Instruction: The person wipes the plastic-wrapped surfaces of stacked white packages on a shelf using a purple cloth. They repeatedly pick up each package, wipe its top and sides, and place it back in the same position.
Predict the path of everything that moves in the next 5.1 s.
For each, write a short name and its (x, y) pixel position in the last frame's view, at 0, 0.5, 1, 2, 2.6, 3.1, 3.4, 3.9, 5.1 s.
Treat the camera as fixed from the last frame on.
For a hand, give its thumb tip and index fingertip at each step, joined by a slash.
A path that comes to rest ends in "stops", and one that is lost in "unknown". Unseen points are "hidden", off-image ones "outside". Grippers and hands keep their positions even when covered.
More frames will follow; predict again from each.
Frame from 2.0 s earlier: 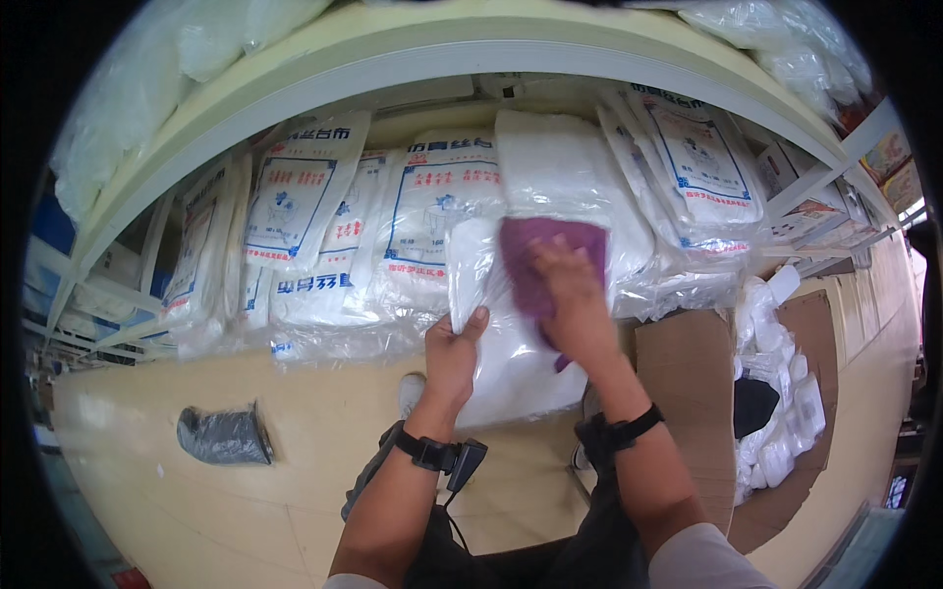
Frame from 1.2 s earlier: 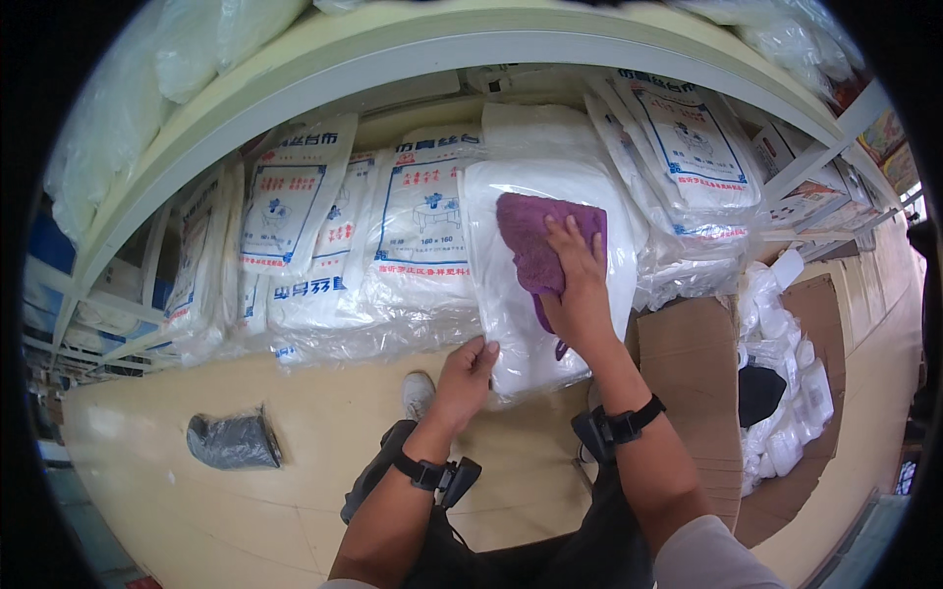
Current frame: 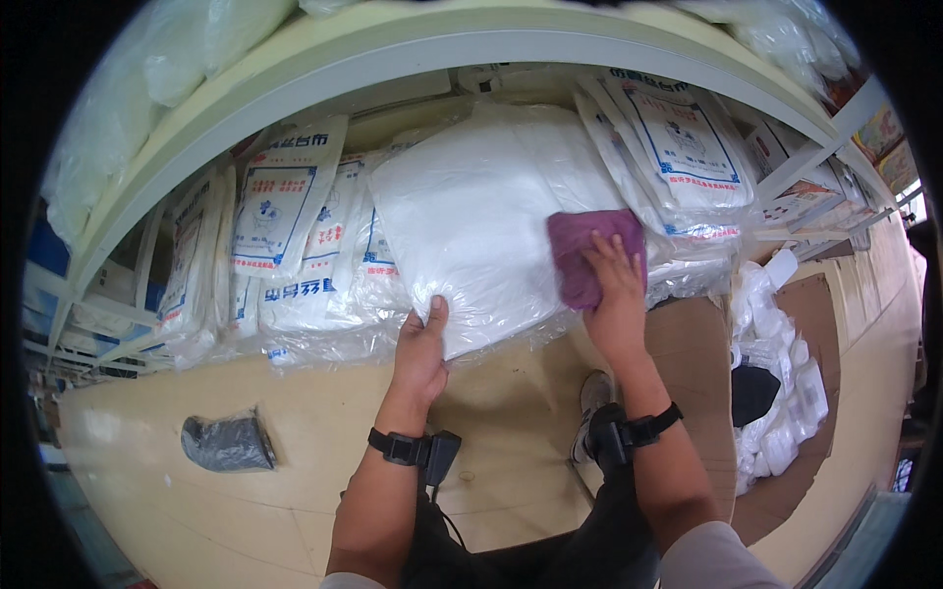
purple cloth: (592, 253) (548, 271) (467, 336) (576, 365) (702, 284) (720, 296) (721, 301) (731, 294) (754, 293)
white packaged tablecloth: (474, 233) (472, 233) (478, 231) (456, 295) (517, 392) (534, 363) hidden hidden hidden
white packaged tablecloth: (681, 144) (681, 144) (681, 144) (681, 144) (681, 144) (681, 144) (681, 144) (681, 144) (660, 211)
left hand: (438, 296)/(444, 286) (439, 296)/(447, 290) (434, 309)/(453, 294) (362, 326)/(457, 303) (488, 423)/(492, 400) (502, 341)/(507, 335) (468, 285)/(469, 282) (502, 311)/(496, 307) (603, 247)/(597, 239)
right hand: (596, 293)/(584, 252) (566, 313)/(543, 275) (491, 380)/(457, 355) (577, 407)/(576, 357) (726, 285)/(713, 260) (740, 300)/(734, 281) (744, 303)/(736, 288) (751, 298)/(743, 282) (765, 295)/(764, 292)

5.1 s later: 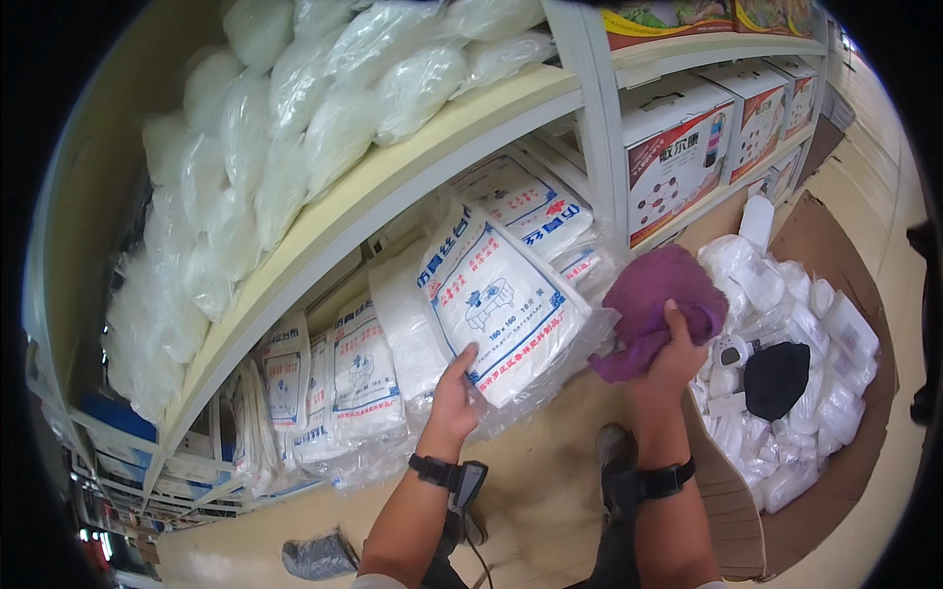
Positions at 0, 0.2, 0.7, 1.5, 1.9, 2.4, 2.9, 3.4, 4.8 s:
purple cloth: (660, 303) (686, 294) (476, 376) (450, 380) (478, 341) (432, 393) (405, 418) (440, 363) (470, 338)
white packaged tablecloth: (494, 299) (458, 330) (408, 377) (398, 369) (409, 373) (430, 387) (437, 395) (451, 418) (409, 422)
left hand: (473, 348)/(485, 336) (442, 370)/(439, 352) (423, 435)/(439, 418) (419, 418)/(436, 406) (437, 431)/(452, 424) (434, 431)/(439, 425) (440, 436)/(444, 428) (453, 437)/(460, 432) (401, 424)/(413, 424)
right hand: (667, 301)/(681, 291) (680, 296)/(700, 289) (475, 426)/(454, 388) (450, 415)/(439, 403) (497, 373)/(472, 343) (453, 416)/(430, 404) (428, 436)/(402, 424) (450, 396)/(421, 373) (488, 364)/(466, 332)

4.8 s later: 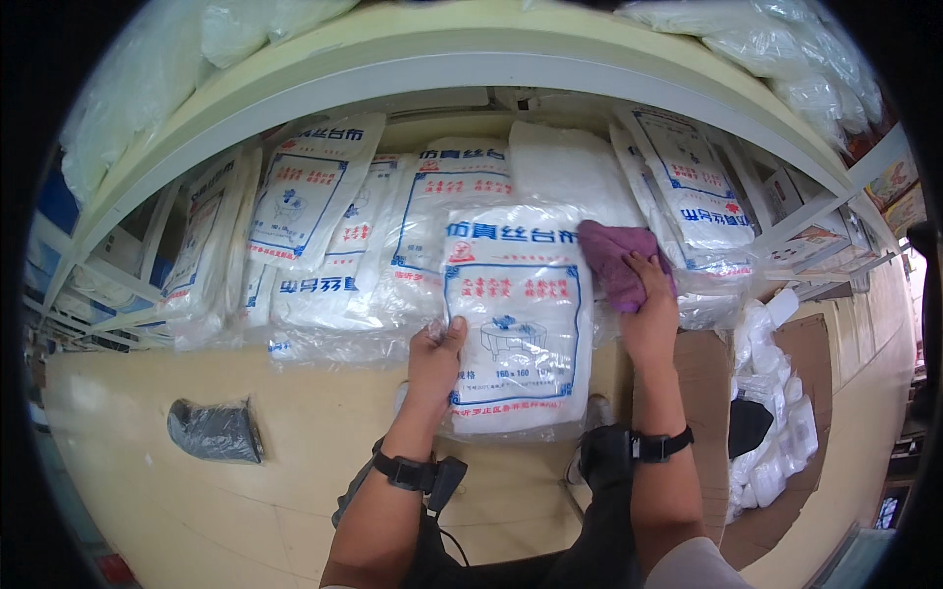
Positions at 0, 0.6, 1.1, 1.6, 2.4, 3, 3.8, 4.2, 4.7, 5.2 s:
purple cloth: (619, 262) (559, 283) (650, 284) (534, 301) (567, 297) (503, 333) (571, 275) (485, 301) (592, 262) (585, 258)
white packaged tablecloth: (514, 324) (550, 282) (512, 286) (504, 256) (500, 254) (489, 251) (510, 274) (527, 266) (514, 280) (520, 295)
left hand: (464, 318)/(472, 323) (464, 325)/(518, 309) (486, 315)/(489, 311) (486, 322)/(492, 312) (468, 308)/(491, 308) (476, 329)/(489, 310) (477, 341)/(475, 325) (481, 324)/(469, 309) (472, 329)/(464, 317) (503, 338)/(497, 324)
right hand: (619, 298)/(620, 255) (526, 346)/(567, 282) (661, 267)/(661, 264) (553, 344)/(528, 305) (587, 338)/(569, 297) (536, 372)/(510, 337) (570, 320)/(557, 283) (495, 346)/(482, 303) (587, 306)/(586, 260) (593, 306)/(580, 268)

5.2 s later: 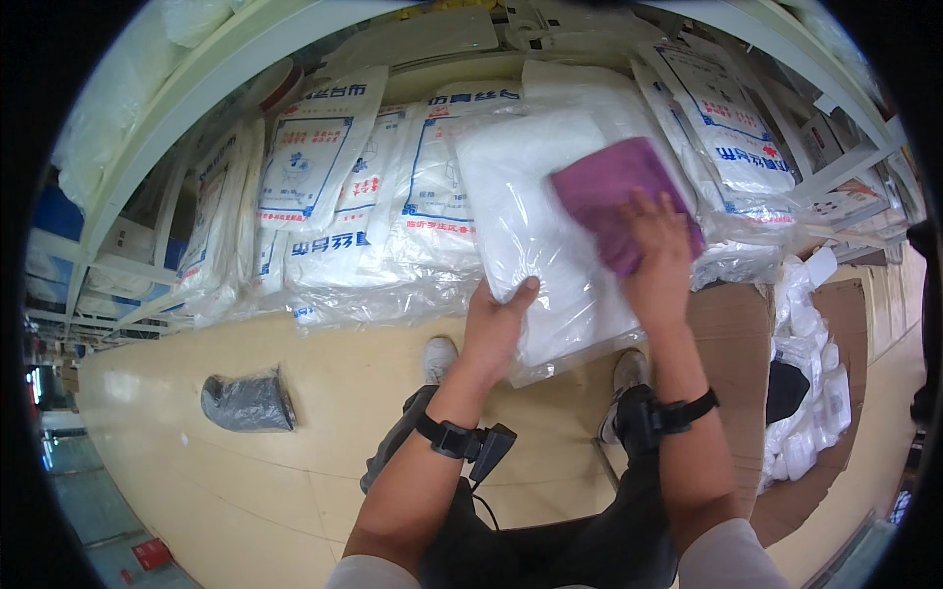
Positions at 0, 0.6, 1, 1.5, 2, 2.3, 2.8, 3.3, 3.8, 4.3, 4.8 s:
purple cloth: (622, 199) (577, 221) (602, 207) (655, 192) (640, 192) (651, 198) (639, 203) (602, 211) (572, 262) (642, 277) (695, 282)
white packaged tablecloth: (553, 239) (569, 276) (561, 279) (567, 276) (560, 288) (517, 256) (526, 254) (475, 235) (488, 247) (560, 331) (592, 313)
left hand: (534, 286)/(529, 271) (530, 295)/(529, 288) (530, 282)/(531, 277) (534, 287)/(538, 292) (521, 276)/(518, 292) (462, 246)/(470, 246) (501, 270)/(492, 256) (485, 266)/(474, 244) (565, 349)/(551, 294) (493, 313)/(473, 275) (544, 332)/(545, 306)
right hand: (632, 251)/(617, 209) (597, 255)/(575, 221) (592, 258)/(572, 212) (649, 231)/(640, 181) (635, 233)/(614, 187) (647, 241)/(646, 189) (639, 249)/(629, 199) (612, 267)/(612, 222) (548, 340)/(562, 251) (629, 328)/(623, 279) (672, 300)/(665, 260)

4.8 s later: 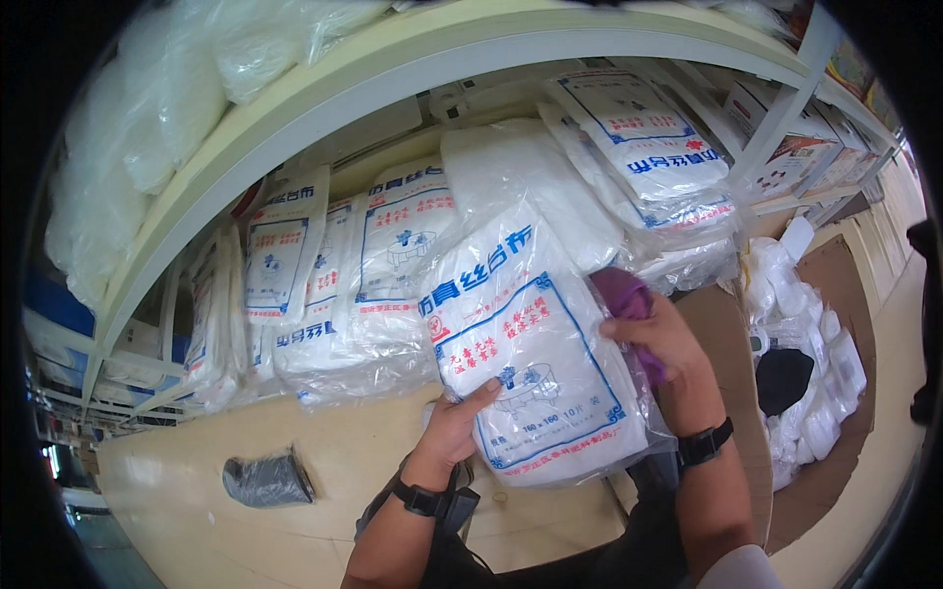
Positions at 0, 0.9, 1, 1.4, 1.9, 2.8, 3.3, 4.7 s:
purple cloth: (628, 306) (689, 275) (695, 274) (706, 270) (740, 274) (740, 274) (768, 281) (551, 243)
white packaged tablecloth: (533, 361) (516, 377) (513, 358) hidden hidden hidden hidden hidden
white packaged tablecloth: (642, 133) (642, 133) (642, 133) (642, 133) (642, 133) (656, 140) (636, 183) (459, 274)
left hand: (494, 387)/(496, 362) (469, 353)/(469, 344) (460, 333)/(460, 327) (457, 348)/(452, 347) (616, 255)/(611, 257) (625, 213)/(611, 242) (592, 244)/(579, 222) (422, 327)/(457, 318)
right hand: (603, 331)/(596, 292) (729, 268)/(710, 238) (738, 267)/(722, 239) (753, 272)/(738, 242) (770, 291)/(758, 246) (773, 284)/(761, 250) (794, 293)/(780, 250) (550, 310)/(531, 264)

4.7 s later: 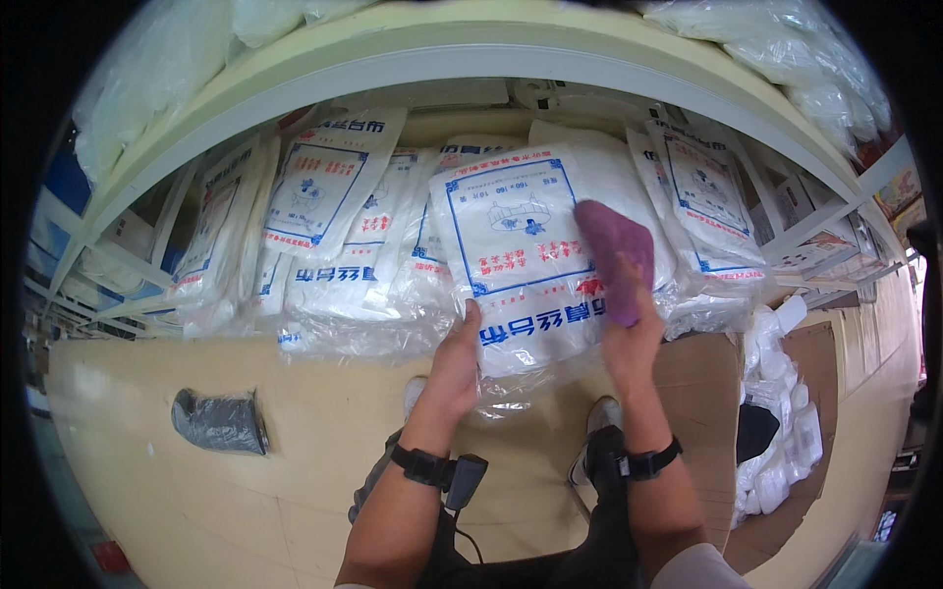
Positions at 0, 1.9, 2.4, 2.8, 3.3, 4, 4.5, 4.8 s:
purple cloth: (619, 256) (671, 267) (528, 299) (601, 277) (582, 262) (566, 269) (489, 310) (601, 248)
white packaged tablecloth: (525, 259) (515, 252) (480, 271) (515, 298) (536, 320) (531, 321) (573, 315) (548, 337)
left hand: (466, 301)/(497, 300) (510, 373)/(499, 375) (485, 335)/(485, 325) (506, 352)/(504, 333) (516, 369)/(516, 354) (499, 338)/(498, 327) (500, 340)/(494, 318) (503, 331)/(504, 319)
right hand: (598, 316)/(599, 270) (687, 298)/(685, 279) (536, 349)/(523, 328) (580, 308)/(581, 292) (598, 297)/(597, 259) (560, 311)/(558, 267) (488, 352)/(473, 317) (602, 279)/(604, 255)

